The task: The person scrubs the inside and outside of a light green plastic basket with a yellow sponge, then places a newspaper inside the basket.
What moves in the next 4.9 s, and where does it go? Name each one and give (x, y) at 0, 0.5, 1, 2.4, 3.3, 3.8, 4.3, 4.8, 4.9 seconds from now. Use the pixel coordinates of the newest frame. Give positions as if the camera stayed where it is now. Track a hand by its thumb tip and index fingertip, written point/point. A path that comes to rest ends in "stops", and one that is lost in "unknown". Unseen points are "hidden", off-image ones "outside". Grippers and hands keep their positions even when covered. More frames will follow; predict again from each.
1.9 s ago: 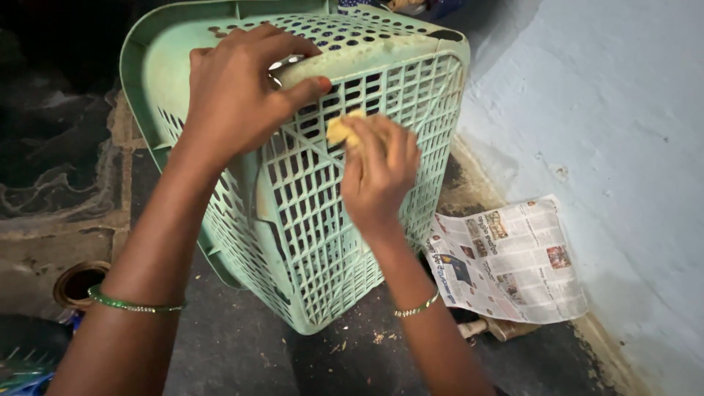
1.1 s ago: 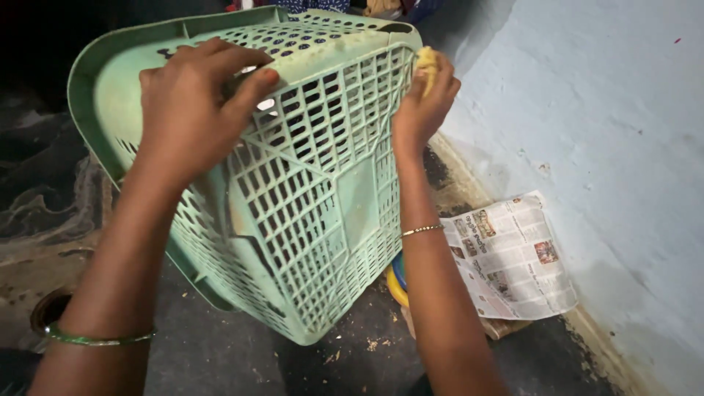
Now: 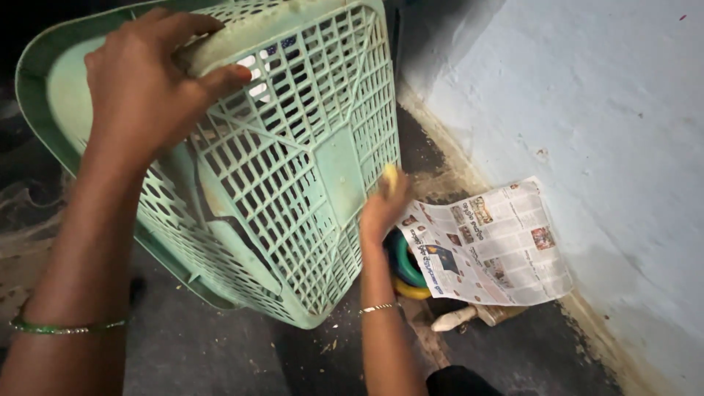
yellow sponge: (389, 177) (371, 197) (274, 202) (248, 165) (367, 71) (392, 221) (374, 230) (375, 217) (375, 214)
left hand: (247, 80)/(216, 25) (234, 78)/(206, 30) (229, 75)/(196, 36) (247, 85)/(213, 46) (236, 83)/(216, 38) (228, 70)/(198, 34) outside (153, 225)/(170, 215) (154, 235)/(185, 229)
right hand: (385, 172)/(397, 165) (365, 200)/(379, 184) (280, 220)/(283, 192) (260, 192)/(261, 162) (362, 84)/(375, 57) (385, 225)/(403, 218) (367, 231)/(380, 218) (370, 219)/(383, 208) (370, 218)/(383, 207)

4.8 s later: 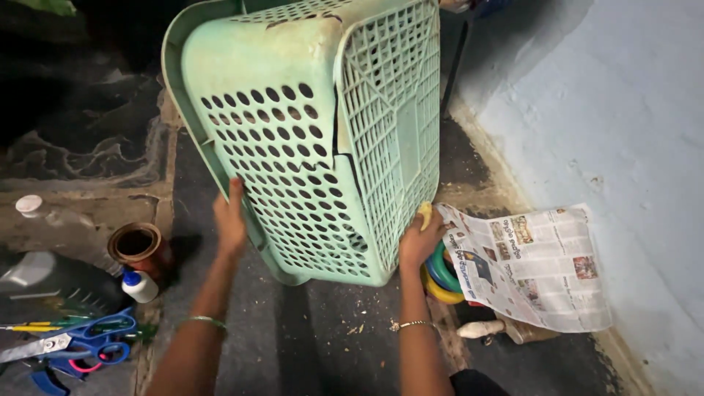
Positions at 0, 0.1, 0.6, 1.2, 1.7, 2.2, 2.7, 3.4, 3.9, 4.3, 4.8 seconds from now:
light green plastic basket: (310, 137) (308, 138) (316, 132) (329, 147) (337, 149) (342, 146) (333, 143) (326, 148) (319, 129) (356, 115) (366, 143)
yellow sponge: (425, 215) (425, 211) (404, 194) (376, 172) (374, 114) (325, 147) (316, 131) (391, 183) (495, 166) outside outside
left hand: (232, 181)/(244, 176) (230, 190)/(253, 192) (243, 98)/(256, 121) (319, 53)/(316, 85) (342, 68)/(324, 104) (336, 50)/(316, 84) (326, 55)/(309, 81) (313, 48)/(312, 71) outside/(291, 2) (240, 16)/(283, 34) (300, 4)/outside
right hand: (420, 216)/(435, 207) (420, 215)/(434, 207) (399, 190)/(401, 180) (376, 187)/(377, 151) (384, 139)/(374, 104) (321, 178)/(317, 141) (322, 149)/(322, 116) (388, 190)/(392, 167) (427, 182)/(514, 138) (522, 31)/outside (351, 29)/outside

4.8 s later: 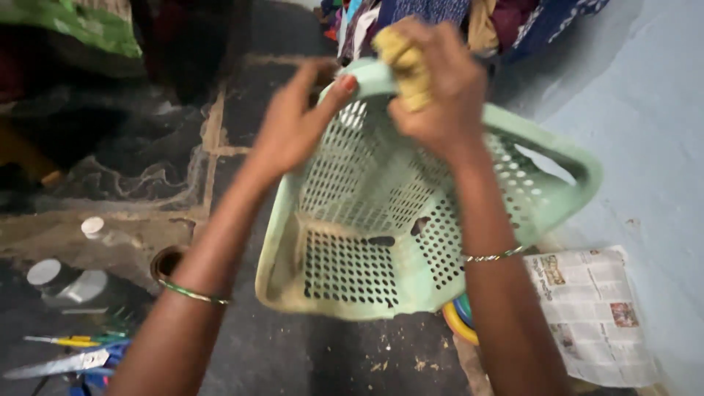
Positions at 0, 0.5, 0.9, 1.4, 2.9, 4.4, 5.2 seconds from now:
light green plastic basket: (401, 192) (389, 194) (373, 194) (382, 193) (352, 182) (370, 178) (365, 175)
yellow sponge: (405, 66) (292, 82) (532, 111) (299, 92) (509, 51) (421, 132) (340, 186)
left hand: (354, 77)/(340, 65) (269, 73)/(290, 93) (253, 79)/(259, 123) (250, 79)/(254, 122) (413, 90)/(381, 69) (366, 119)/(375, 106) (368, 129)/(392, 111)
right hand: (394, 94)/(398, 31) (300, 100)/(278, 70) (533, 114)/(542, 95) (306, 114)/(290, 82) (503, 73)/(527, 49) (449, 120)/(434, 107) (280, 154)/(282, 135)

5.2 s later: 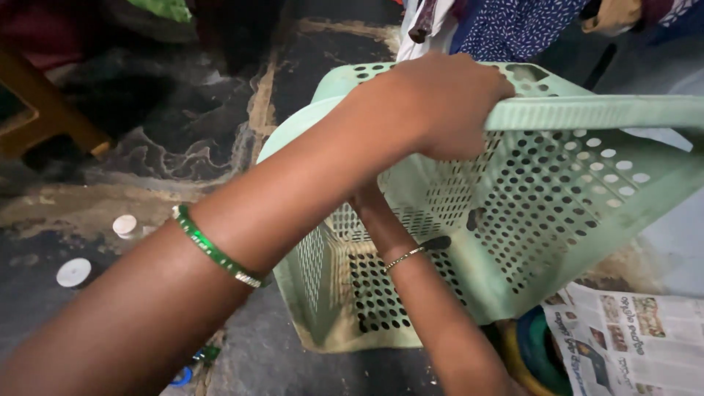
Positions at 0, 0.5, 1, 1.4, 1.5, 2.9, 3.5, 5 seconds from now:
light green plastic basket: (451, 198) (451, 197) (456, 196) (452, 190) (450, 192) (457, 184) (438, 178) (442, 181)
yellow sponge: (397, 187) (337, 219) (322, 150) (313, 224) (309, 185) (321, 299) (337, 266) (346, 293)
left hand: (466, 134)/(502, 109) (465, 133)/(479, 103) (391, 140)/(374, 97) (357, 120)/(353, 80) (372, 123)/(363, 78) (365, 100)/(345, 51) (296, 214)/(284, 204) (305, 220)/(294, 208)
right hand: (331, 147)/(335, 125) (330, 232)/(333, 214) (339, 134)/(341, 128) (315, 221)/(319, 213) (319, 174)/(310, 171) (320, 309)/(321, 289) (341, 277)/(343, 260) (337, 317)/(342, 308)

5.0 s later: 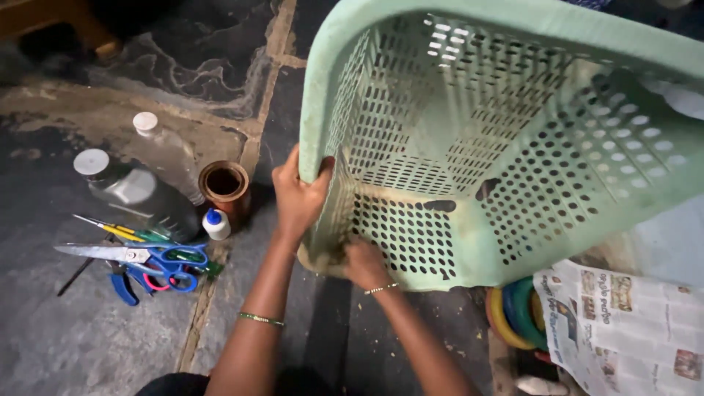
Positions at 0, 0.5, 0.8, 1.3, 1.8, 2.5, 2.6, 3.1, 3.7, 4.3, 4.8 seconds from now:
light green plastic basket: (479, 143) (516, 153) (520, 145) (524, 138) (526, 136) (515, 136) (516, 133) (511, 136) (503, 130) (497, 129) (496, 127)
yellow sponge: (350, 242) (489, 142) (555, 97) (448, 76) (571, 103) (486, 74) (461, 70) (426, 140) (394, 158) (359, 155) (451, 103)
left hand: (329, 162)/(319, 147) (373, 114)/(337, 52) (375, 96)/(365, 40) (379, 97)/(370, 39) (383, 102)/(369, 49) (376, 97)/(364, 51) (377, 100)/(364, 52) (374, 101)/(364, 41) (362, 96)/(348, 39) (369, 99)/(359, 43) (364, 96)/(355, 40)
right hand: (339, 262)/(344, 255) (503, 137)/(510, 129) (594, 88)/(596, 71) (449, 73)/(448, 50) (554, 120)/(576, 102) (484, 79)/(500, 55) (455, 64)/(477, 47) (420, 147)/(441, 129) (391, 159)/(395, 143) (365, 161)/(363, 143) (441, 123)/(452, 100)

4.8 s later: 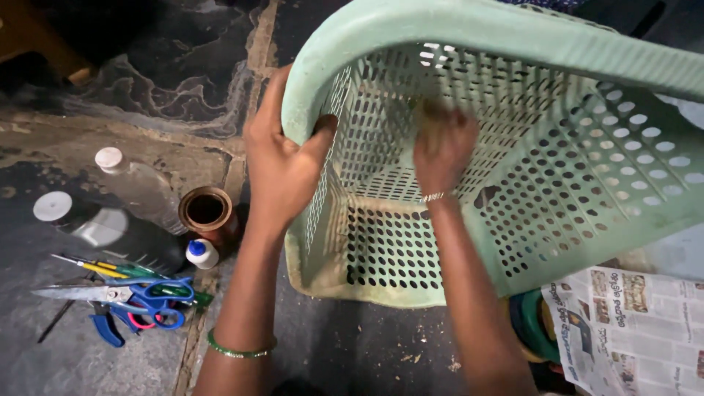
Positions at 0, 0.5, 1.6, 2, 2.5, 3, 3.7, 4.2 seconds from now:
light green plastic basket: (468, 148) (475, 144) (481, 145) (476, 144) (484, 150) (498, 159) (493, 172) (488, 181)
yellow sponge: (430, 116) (393, 207) (367, 202) (413, 209) (408, 217) (419, 237) (394, 262) (426, 277)
left hand: (329, 124)/(313, 67) (329, 123)/(310, 78) (338, 140)/(340, 83) (332, 132)/(320, 71) (334, 133)/(326, 74) (334, 130)/(324, 75) (337, 128)/(329, 74) (334, 124)/(326, 83)
right hand: (422, 136)/(430, 112) (393, 215)/(397, 201) (371, 207)/(374, 198) (409, 215)/(414, 207) (402, 225)/(400, 213) (410, 242)/(412, 231) (391, 267)/(392, 259) (417, 285)/(421, 273)

